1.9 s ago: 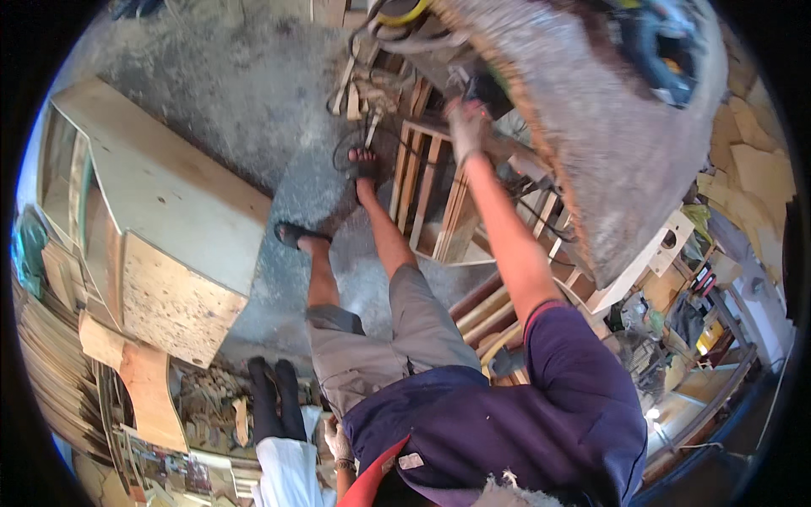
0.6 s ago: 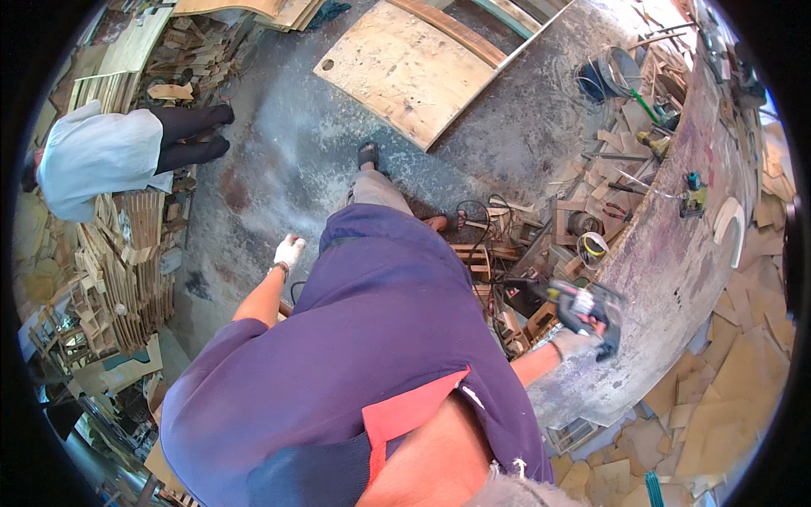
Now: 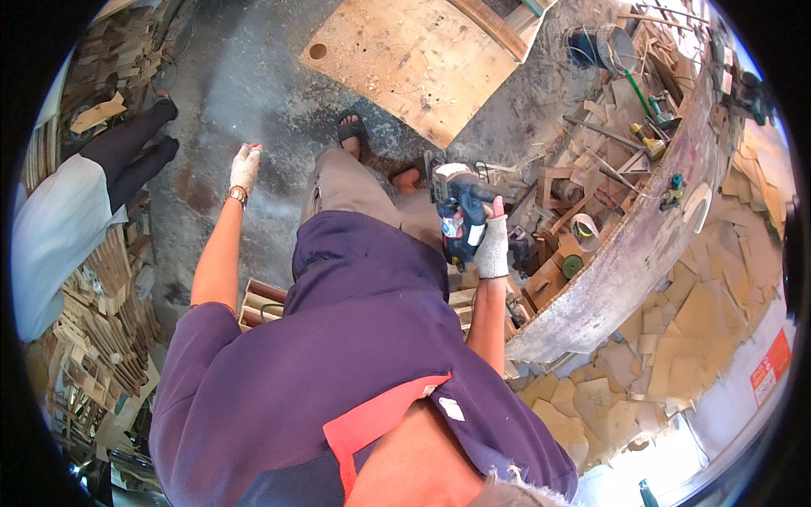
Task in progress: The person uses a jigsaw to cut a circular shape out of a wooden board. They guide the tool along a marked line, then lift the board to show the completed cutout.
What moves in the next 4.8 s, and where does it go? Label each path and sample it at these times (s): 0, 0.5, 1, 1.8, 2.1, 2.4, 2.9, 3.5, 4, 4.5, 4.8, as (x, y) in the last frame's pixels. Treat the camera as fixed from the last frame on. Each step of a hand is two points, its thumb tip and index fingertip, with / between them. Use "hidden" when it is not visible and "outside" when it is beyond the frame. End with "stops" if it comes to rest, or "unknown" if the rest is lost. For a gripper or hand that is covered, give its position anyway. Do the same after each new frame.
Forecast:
black and blue electric jigsaw: (459, 213) (457, 151) (459, 127) (478, 130) (468, 127) (463, 121) (455, 117) (458, 114) (457, 109) (454, 104) (453, 104)
left hand: (257, 146)/(259, 144) (338, 122)/(344, 125) (361, 115)/(361, 121) (347, 118)/(358, 122) (346, 121)/(360, 127) (345, 125)/(355, 129) (344, 127)/(352, 127) (351, 121)/(364, 125) (354, 121)/(365, 124) (353, 121)/(365, 125) (362, 117)/(366, 127)
right hand: (506, 197)/(467, 207) (460, 169)/(461, 168) (467, 159)/(474, 147) (489, 160)/(490, 149) (483, 160)/(482, 143) (473, 146)/(472, 136) (461, 140)/(467, 135) (470, 138)/(473, 129) (472, 131)/(475, 122) (475, 124)/(473, 115) (474, 123)/(474, 114)

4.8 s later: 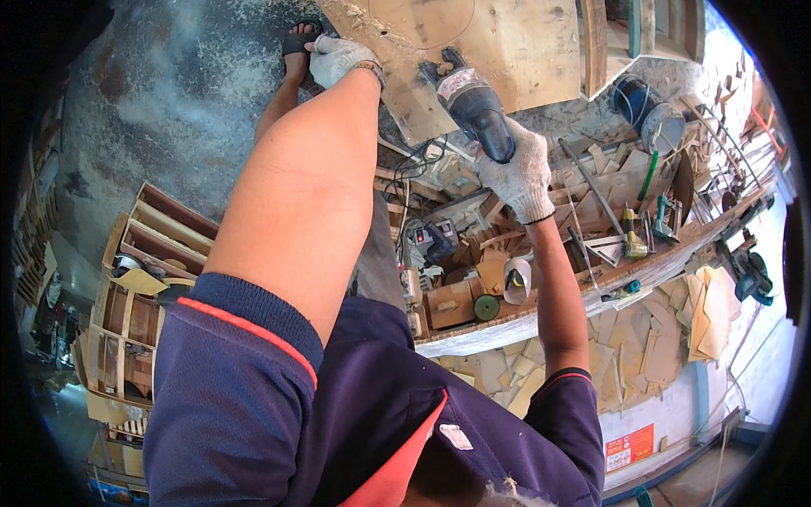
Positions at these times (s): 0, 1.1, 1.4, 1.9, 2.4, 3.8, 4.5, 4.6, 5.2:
black and blue electric jigsaw: (471, 105) (455, 125) (476, 118) (498, 94) (494, 108) (469, 116) (459, 114) (458, 113) (447, 112)
left hand: (328, 38)/(328, 50) (310, 38)/(323, 44) (310, 38)/(326, 46) (316, 32)/(324, 41) (316, 34)/(323, 42) (310, 44)/(315, 50) (307, 45)/(308, 55) stops
right hand: (481, 146)/(488, 129) (439, 155)/(447, 156) (496, 168)/(498, 145) (544, 126)/(519, 101) (528, 145)/(516, 115) (482, 169)/(488, 145) (466, 165)/(477, 142) (463, 165)/(475, 140) (437, 161)/(449, 140)

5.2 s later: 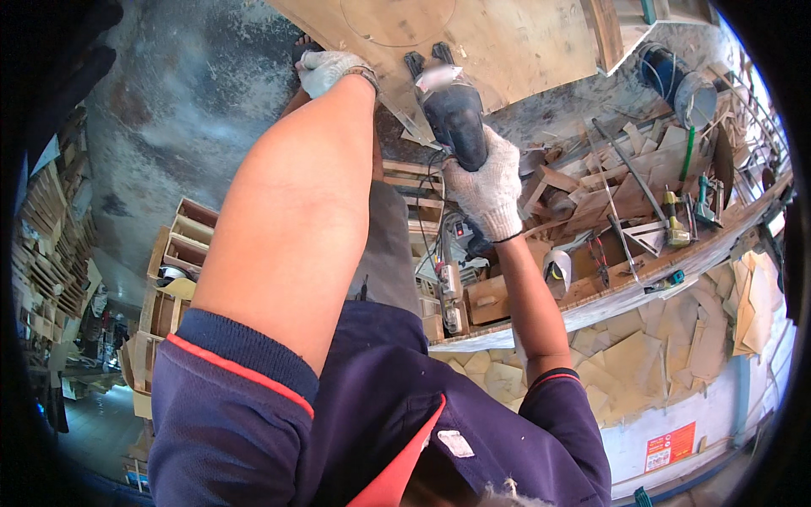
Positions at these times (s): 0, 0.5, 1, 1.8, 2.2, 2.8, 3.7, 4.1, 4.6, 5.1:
black and blue electric jigsaw: (449, 108) (437, 107) (456, 166) (363, 142) (348, 43) (344, 26) (340, 9) (361, 15) outside outside
left hand: (307, 56)/(308, 67) (296, 57)/(302, 62) (314, 55)/(321, 65) outside outside outside outside outside outside outside
right hand: (444, 161)/(457, 137) (418, 152)/(433, 136) (429, 211)/(446, 205) (340, 211)/(356, 189) (331, 118)/(347, 100) (323, 101)/(342, 78) (312, 33)/(331, 38) (340, 40)/(357, 50) (353, 33)/(373, 26) (377, 27)/(394, 17)

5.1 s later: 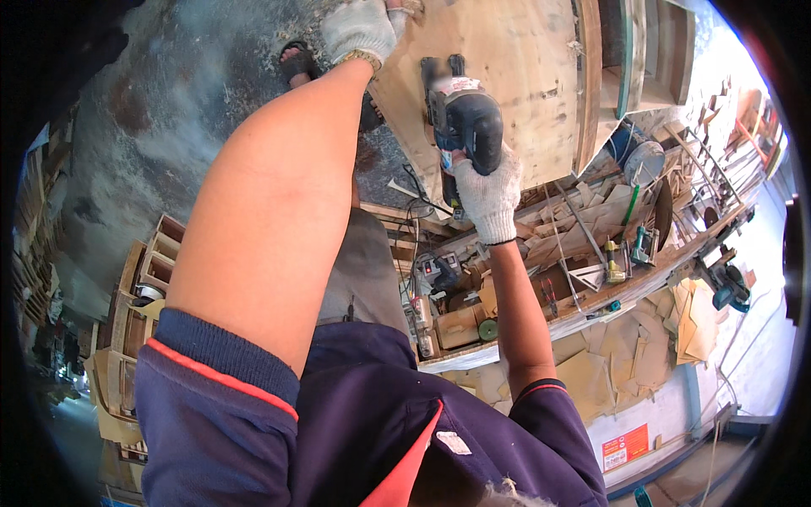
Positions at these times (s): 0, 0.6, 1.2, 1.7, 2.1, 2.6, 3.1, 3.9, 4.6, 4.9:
black and blue electric jigsaw: (465, 120) (472, 116) (471, 112) (474, 106) (475, 99) (452, 129) (471, 121) (477, 115) (465, 118) (462, 117)
right hand: (456, 153)/(465, 143) (466, 151)/(471, 138) (469, 148)/(476, 139) (474, 146)/(480, 137) (490, 143)/(492, 126) (439, 154)/(447, 153) (470, 165)/(475, 158) (508, 164)/(502, 143) (483, 173)/(483, 154) (471, 169)/(474, 154)

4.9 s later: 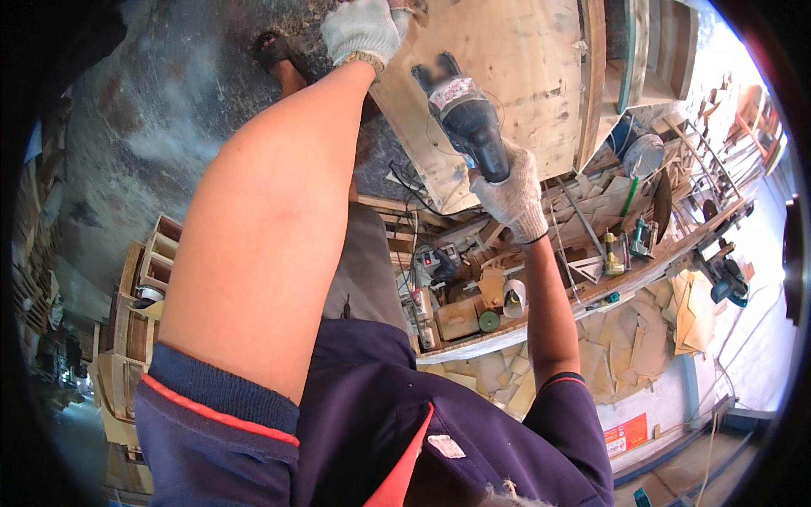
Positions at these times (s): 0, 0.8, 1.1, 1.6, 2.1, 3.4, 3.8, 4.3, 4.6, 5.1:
black and blue electric jigsaw: (464, 117) (448, 115) (444, 114) (436, 113) (428, 113) (507, 156) (519, 148) (528, 134) (514, 114) (522, 109)
left hand: outside/(381, 1) (391, 4)/(373, 6) (389, 11)/(370, 5) (385, 9)/(364, 8) outside/(361, 9) outside outside outside stops
right hand: (473, 171)/(477, 154) (443, 170)/(450, 152) (433, 167)/(441, 149) (416, 166)/(426, 149) (389, 153)/(409, 146) (469, 209)/(502, 194) (485, 195)/(507, 176) (521, 143)/(509, 139) (515, 110)/(491, 111) (521, 101)/(501, 104)

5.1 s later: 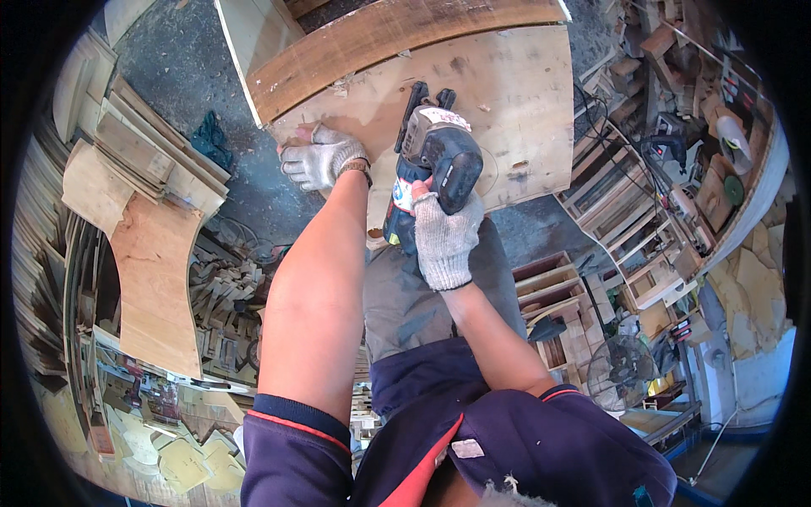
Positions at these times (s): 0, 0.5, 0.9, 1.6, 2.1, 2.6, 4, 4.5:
black and blue electric jigsaw: (433, 155) (444, 150) (438, 160) (426, 157) (437, 151) (436, 154) (460, 141) (471, 136)
left hand: (299, 126)/(282, 150) (299, 128)/(282, 152) (301, 128)/(280, 152) (293, 129)/(281, 153) (295, 127)/(280, 153) (299, 127)/(281, 153) (307, 121)/(284, 149) (312, 117)/(290, 144)
right hand: (414, 183)/(423, 186) (436, 192)/(448, 179) (423, 190)/(434, 195) (400, 180)/(408, 186) (414, 190)/(429, 185) (417, 183)/(431, 184) (459, 181)/(468, 166) (468, 171)/(482, 164)

